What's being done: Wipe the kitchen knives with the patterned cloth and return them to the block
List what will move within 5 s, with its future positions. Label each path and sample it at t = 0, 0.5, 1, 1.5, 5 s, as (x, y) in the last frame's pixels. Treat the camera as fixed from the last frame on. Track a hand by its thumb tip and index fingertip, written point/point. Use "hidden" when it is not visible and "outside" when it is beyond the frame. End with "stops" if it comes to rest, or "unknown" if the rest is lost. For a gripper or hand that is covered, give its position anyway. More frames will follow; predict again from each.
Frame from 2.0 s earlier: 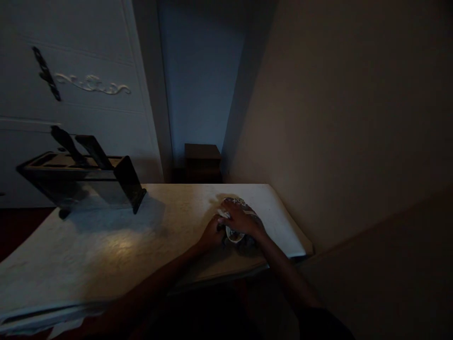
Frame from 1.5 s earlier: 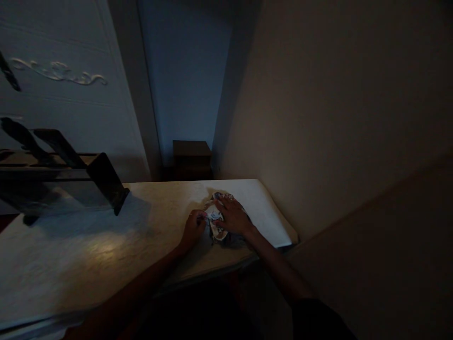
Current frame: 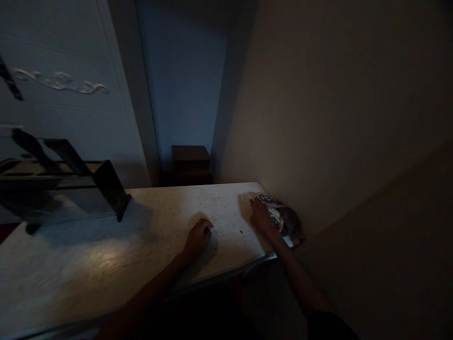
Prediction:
left hand: (207, 231)/(212, 229) (206, 230)/(210, 226) (200, 231)/(205, 224) (202, 225)/(204, 223) unknown
right hand: (255, 215)/(251, 201) (208, 210)/(212, 222) (207, 215)/(208, 224) (207, 215)/(209, 224) unknown

